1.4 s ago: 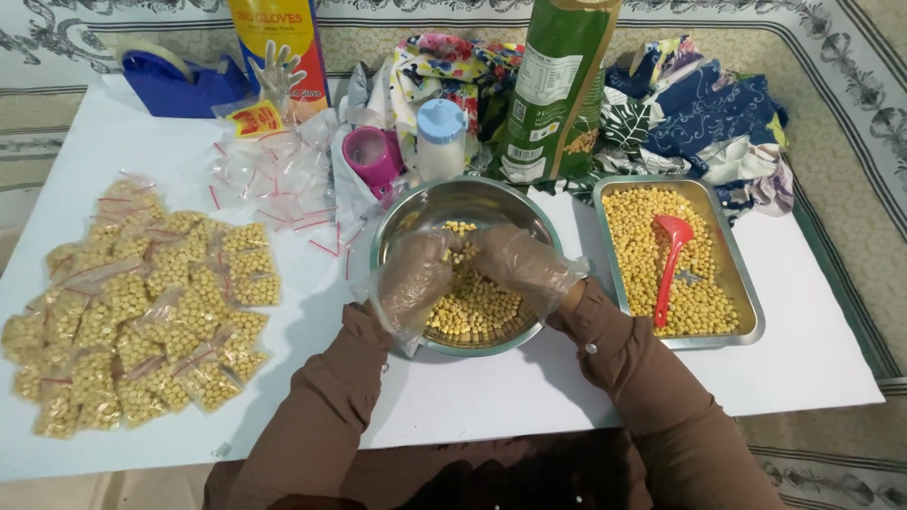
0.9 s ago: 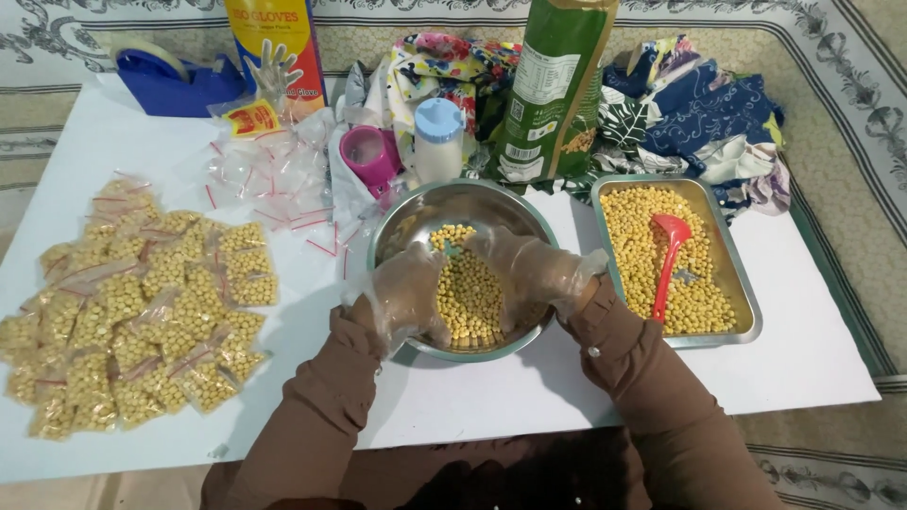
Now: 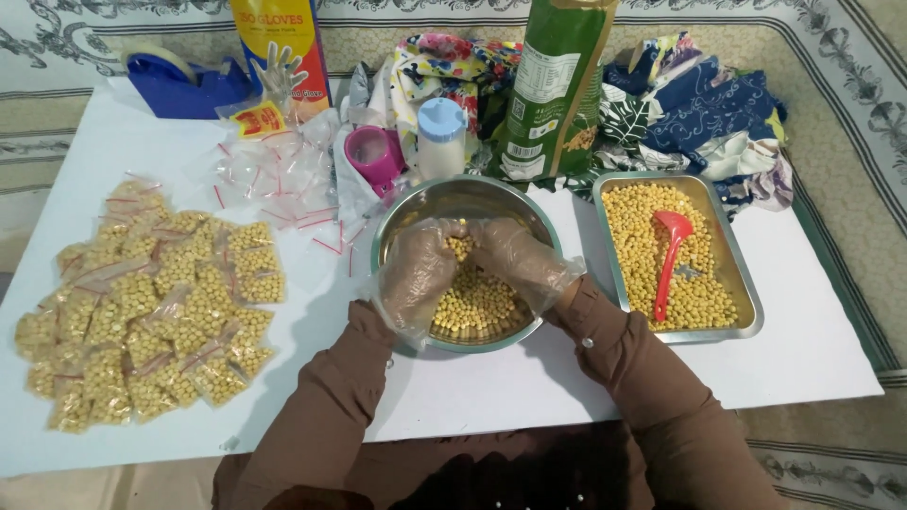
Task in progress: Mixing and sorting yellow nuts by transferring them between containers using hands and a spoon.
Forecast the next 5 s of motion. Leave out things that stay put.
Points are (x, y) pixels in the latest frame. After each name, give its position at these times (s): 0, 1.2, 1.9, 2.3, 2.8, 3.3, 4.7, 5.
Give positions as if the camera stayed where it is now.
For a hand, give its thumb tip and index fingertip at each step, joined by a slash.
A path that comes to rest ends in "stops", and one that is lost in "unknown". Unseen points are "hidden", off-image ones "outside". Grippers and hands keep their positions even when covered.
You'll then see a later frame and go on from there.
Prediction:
small clear zip bag with red seal: (329, 252) hidden (318, 246) (317, 227) (306, 218) (403, 216) (426, 231) (431, 236)
left hand: (446, 249)/(465, 231) (359, 242)/(366, 235) (333, 275)/(313, 261) (337, 265)/(319, 256) (336, 226)/(300, 200) (442, 219)/(410, 198) (468, 239)/(448, 213) (467, 244)/(449, 212)
right hand: (462, 253)/(461, 236) (461, 252)/(455, 246) (346, 256)/(339, 237) (351, 239)/(340, 231) (318, 196)/(315, 192) (417, 222)/(420, 206) (449, 292)/(444, 233) (467, 263)/(461, 251)

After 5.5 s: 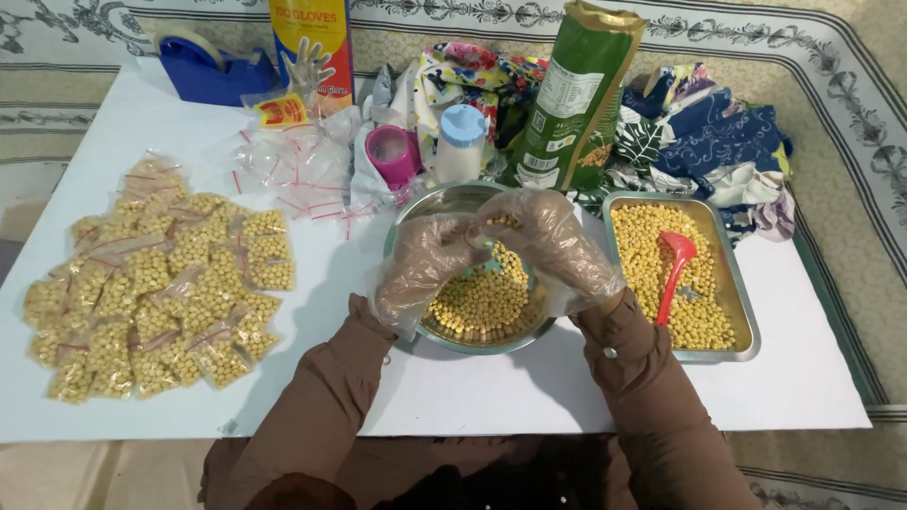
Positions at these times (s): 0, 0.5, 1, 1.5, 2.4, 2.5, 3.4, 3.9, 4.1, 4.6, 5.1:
small clear zip bag with red seal: (469, 238) (463, 238) (461, 233) (447, 232) (456, 254) (455, 256) (440, 231) (435, 226) (444, 233) (460, 249) (458, 252)
left hand: (500, 241)/(493, 229) (497, 245)/(484, 219) (485, 239)/(476, 210) (469, 245)/(458, 205) (477, 262)/(465, 240) (477, 257)/(462, 242) (465, 233)/(451, 195) (459, 231)/(445, 188) (469, 242)/(453, 195) (478, 254)/(477, 232) (485, 253)/(473, 235)
right hand: (480, 228)/(469, 215) (484, 224)/(462, 212) (493, 217)/(481, 203) (490, 311)/(497, 289) (474, 249)/(462, 231) (477, 249)/(461, 233) (489, 252)/(477, 240) (466, 308)/(456, 299) (478, 290)/(477, 282) (480, 250)/(465, 235) (471, 250)/(454, 235)

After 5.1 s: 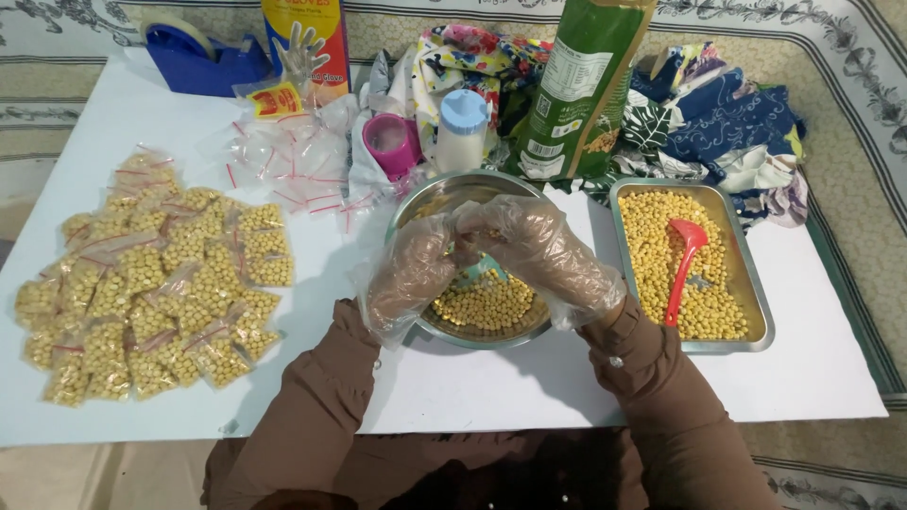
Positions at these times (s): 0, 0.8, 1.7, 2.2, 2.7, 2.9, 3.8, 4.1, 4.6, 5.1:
left hand: (487, 240)/(474, 222) (491, 246)/(470, 235) (482, 252)/(479, 223) (488, 230)/(479, 217) (468, 219)/(466, 213) (467, 217)/(464, 216) (481, 235)/(470, 221) (482, 236)/(471, 220) (482, 232)/(468, 222) (472, 228)/(465, 228)
right hand: (473, 238)/(455, 222) (483, 220)/(455, 213) (488, 219)/(481, 218) (485, 226)/(478, 222) (477, 223)/(473, 218) (473, 231)/(472, 225) (470, 253)/(467, 236) (470, 249)/(472, 239) (472, 239)/(473, 237) (474, 236)/(471, 238)

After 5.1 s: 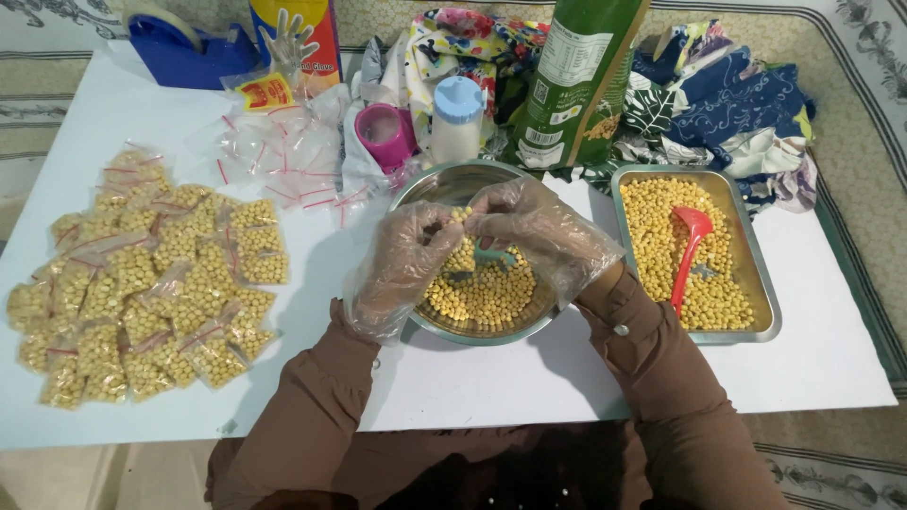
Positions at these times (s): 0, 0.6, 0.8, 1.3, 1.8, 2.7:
left hand: (466, 221)/(459, 221) (461, 227)/(454, 232) (464, 216)/(454, 213) (456, 215)/(452, 223) (457, 206)/(459, 206) (451, 207)/(452, 200)
right hand: (467, 230)/(465, 231) (461, 226)/(467, 230) (463, 226)/(470, 227) (462, 219)/(468, 226) (470, 203)/(468, 207) (471, 194)/(468, 200)

